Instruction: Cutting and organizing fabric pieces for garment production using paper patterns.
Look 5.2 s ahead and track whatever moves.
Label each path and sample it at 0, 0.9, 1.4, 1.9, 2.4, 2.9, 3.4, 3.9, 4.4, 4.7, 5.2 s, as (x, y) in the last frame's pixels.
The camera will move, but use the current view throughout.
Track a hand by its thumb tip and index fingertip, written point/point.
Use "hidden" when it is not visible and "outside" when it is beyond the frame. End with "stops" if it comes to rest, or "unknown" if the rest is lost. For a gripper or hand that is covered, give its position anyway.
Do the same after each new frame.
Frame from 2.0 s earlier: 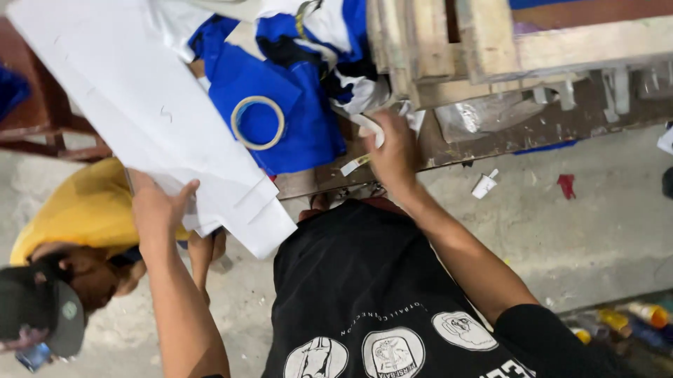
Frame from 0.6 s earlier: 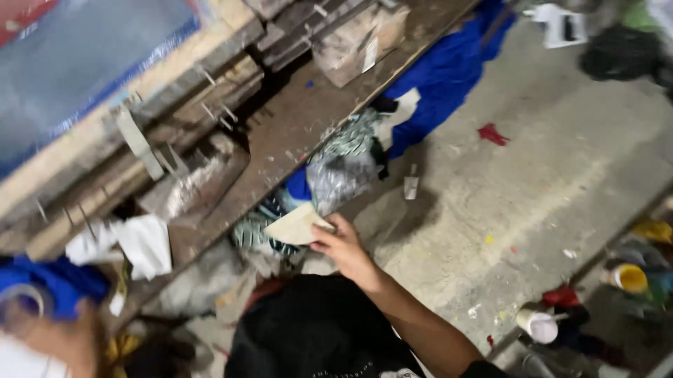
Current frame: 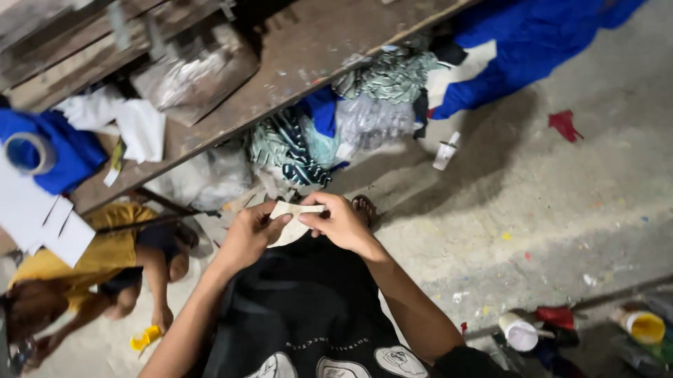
cream fan-shaped pattern piece: (291, 222) (228, 195) (169, 202) (110, 176) (90, 168) (32, 183) (121, 215) (147, 225) (132, 215) (127, 202) (121, 171)
roll of tape: (28, 153) (28, 153) outside (26, 146) outside (7, 190) stops
stack of blue fabric pieces: (50, 149) (50, 149) (14, 134) (31, 139) outside outside outside stops
blue, white and black garment bundle with lanyard: (33, 86) (33, 86) (33, 86) (33, 86) (33, 86) (33, 86) (58, 87) outside (11, 122) (14, 131) (14, 131)
white paper pattern marked XL: hidden hidden hidden hidden hidden outside outside outside outside outside (19, 25)
left hand: (290, 220)/(293, 220) (96, 155)/(48, 138) (17, 155)/outside (60, 162)/(44, 132) (38, 197)/(32, 164) (35, 232)/(19, 185) (60, 92)/(72, 74) outside outside/(6, 125) outside (32, 33)/outside
right hand: (300, 218)/(300, 213) (239, 195)/(246, 189) (174, 202)/(184, 196) (116, 169)/(116, 164) (96, 162)/(98, 151) (14, 147)/(21, 130) (118, 180)/(129, 165) (149, 189)/(161, 180) (136, 182)/(141, 171) (130, 175)/(132, 165) (127, 172)/(135, 160)

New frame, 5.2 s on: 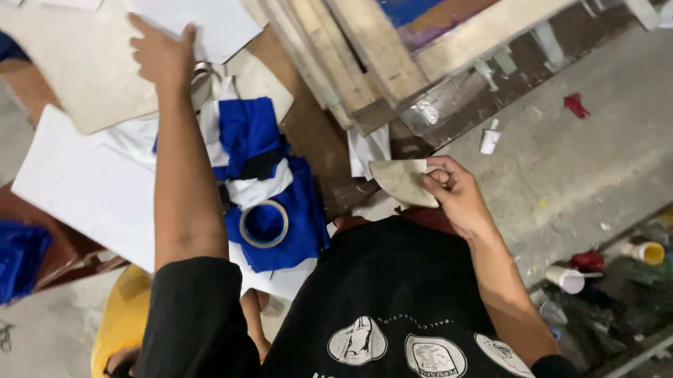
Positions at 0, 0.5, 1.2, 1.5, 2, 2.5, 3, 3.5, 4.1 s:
cream fan-shaped pattern piece: (403, 181) (427, 191) (409, 193) (411, 202) (549, 245) outside outside outside outside
white paper pattern marked XL: (200, 23) (0, 22) (62, 24) (82, 50) stops
left hand: (192, 33)/(123, 16) outside (104, 142)/(32, 131) (321, 182)/(311, 168) (545, 224)/(544, 230) (667, 250)/(658, 250) outside outside outside
right hand: (424, 180)/(422, 166) (445, 192)/(446, 180) (427, 192)/(424, 187) (431, 188)/(429, 182) (569, 231)/(567, 232) outside outside outside outside

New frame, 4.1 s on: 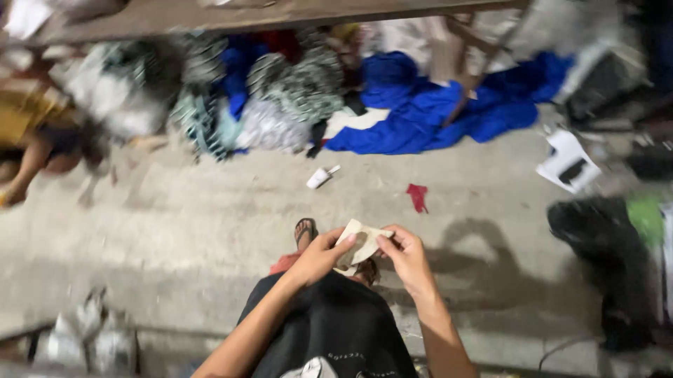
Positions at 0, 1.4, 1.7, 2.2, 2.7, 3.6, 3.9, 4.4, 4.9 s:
cream fan-shaped pattern piece: (360, 242) (13, 286) (39, 292) (39, 264) outside outside outside outside outside
left hand: (354, 235)/(358, 238) (18, 290)/(19, 285) (50, 295)/(46, 292) (46, 266)/(47, 265) outside/(4, 136) outside outside outside outside
right hand: (379, 236)/(376, 237) (122, 263)/(126, 245) (109, 247)/(112, 230) (35, 202)/(37, 189) outside outside outside outside outside

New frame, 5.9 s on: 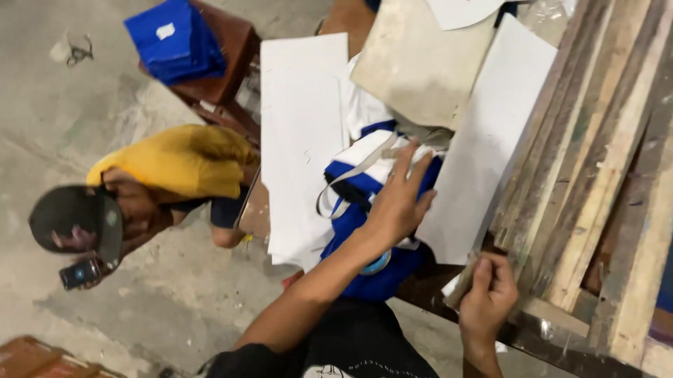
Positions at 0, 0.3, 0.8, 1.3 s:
cream fan-shaped pattern piece: (463, 283) (367, 303) outside outside
left hand: (430, 193)/(421, 148) (341, 314)/(351, 282) outside outside
right hand: (486, 259)/(477, 260) (382, 281)/(380, 279) outside outside

